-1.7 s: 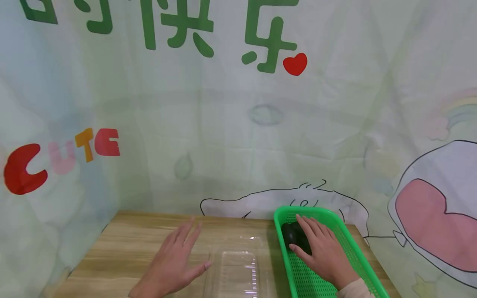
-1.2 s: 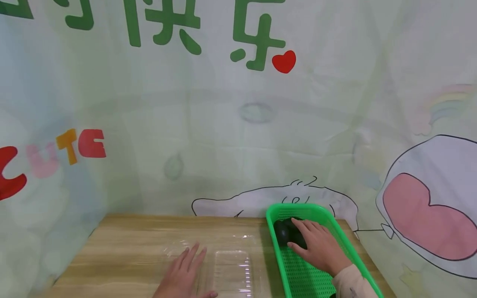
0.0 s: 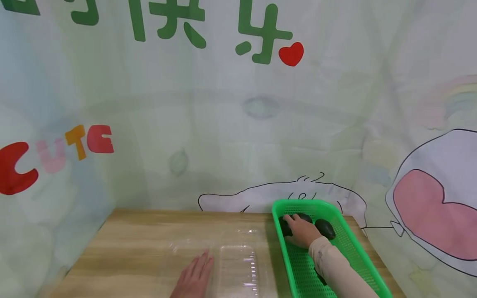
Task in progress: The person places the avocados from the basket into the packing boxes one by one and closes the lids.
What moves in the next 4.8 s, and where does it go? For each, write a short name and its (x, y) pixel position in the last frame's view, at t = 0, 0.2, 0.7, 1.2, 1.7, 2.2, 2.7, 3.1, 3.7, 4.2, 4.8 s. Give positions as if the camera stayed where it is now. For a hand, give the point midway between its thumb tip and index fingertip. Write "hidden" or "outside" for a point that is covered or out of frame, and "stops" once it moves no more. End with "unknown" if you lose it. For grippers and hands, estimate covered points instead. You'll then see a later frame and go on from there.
dark green avocado: (285, 227) (285, 227) (286, 232) (288, 234) (295, 235) (302, 238) (308, 246) (307, 252) (287, 259) (250, 270) (232, 268)
right hand: (274, 226) (273, 227) (274, 231) (276, 234) (283, 233) (289, 234) (293, 241) (292, 246) (272, 254) (238, 265) (223, 265)

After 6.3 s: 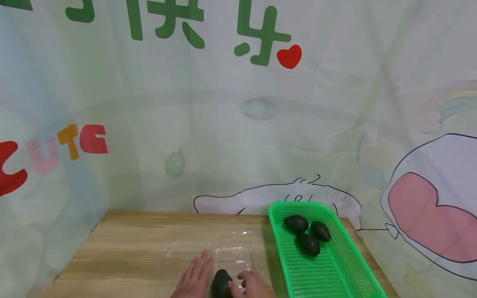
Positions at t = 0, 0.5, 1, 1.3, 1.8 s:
right hand: (224, 278) (256, 254) (282, 230) (283, 223) (291, 229)

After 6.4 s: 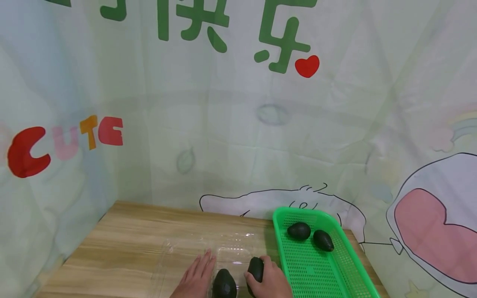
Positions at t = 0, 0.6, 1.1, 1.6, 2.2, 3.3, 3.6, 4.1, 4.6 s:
dark green avocado: (255, 274) (245, 278) (244, 281) (244, 282) (248, 285) stops
right hand: (244, 263) (234, 271) (233, 275) (234, 280) (251, 266) (289, 240) (296, 233) (301, 229) (307, 236)

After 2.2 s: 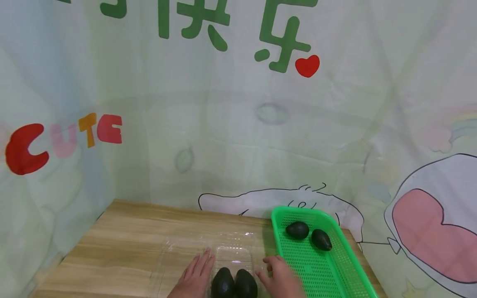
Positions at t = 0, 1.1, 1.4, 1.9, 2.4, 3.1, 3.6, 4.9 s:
right hand: (250, 264) (288, 239) (295, 232) (300, 228) (305, 235) (301, 236) (301, 234) (299, 238)

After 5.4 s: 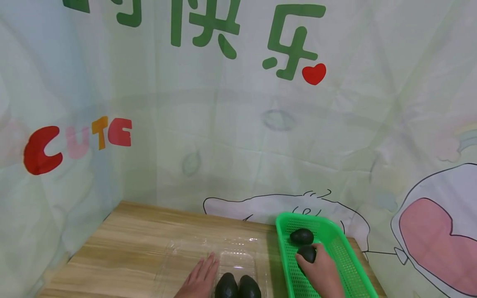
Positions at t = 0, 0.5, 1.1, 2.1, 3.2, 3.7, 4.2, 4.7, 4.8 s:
dark green avocado: (307, 254) (295, 257) (269, 251) (229, 253) (229, 260) stops
right hand: (293, 247) (282, 249) (257, 244) (219, 248) (229, 252) (253, 241) (276, 237) (283, 234) (283, 232)

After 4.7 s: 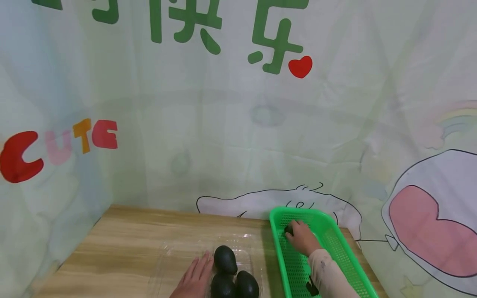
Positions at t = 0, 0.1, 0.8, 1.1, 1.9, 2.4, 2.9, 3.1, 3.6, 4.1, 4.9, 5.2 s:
dark green avocado: (291, 230) (290, 230) (292, 231) (291, 232) (292, 236) (294, 233) (295, 232) (294, 232) (282, 237) (263, 244) (249, 251) (246, 253)
right hand: (277, 229) (277, 227) (280, 228) (281, 230) (282, 234) (284, 232) (286, 231) (284, 230) (272, 234) (253, 242) (238, 250) (236, 252)

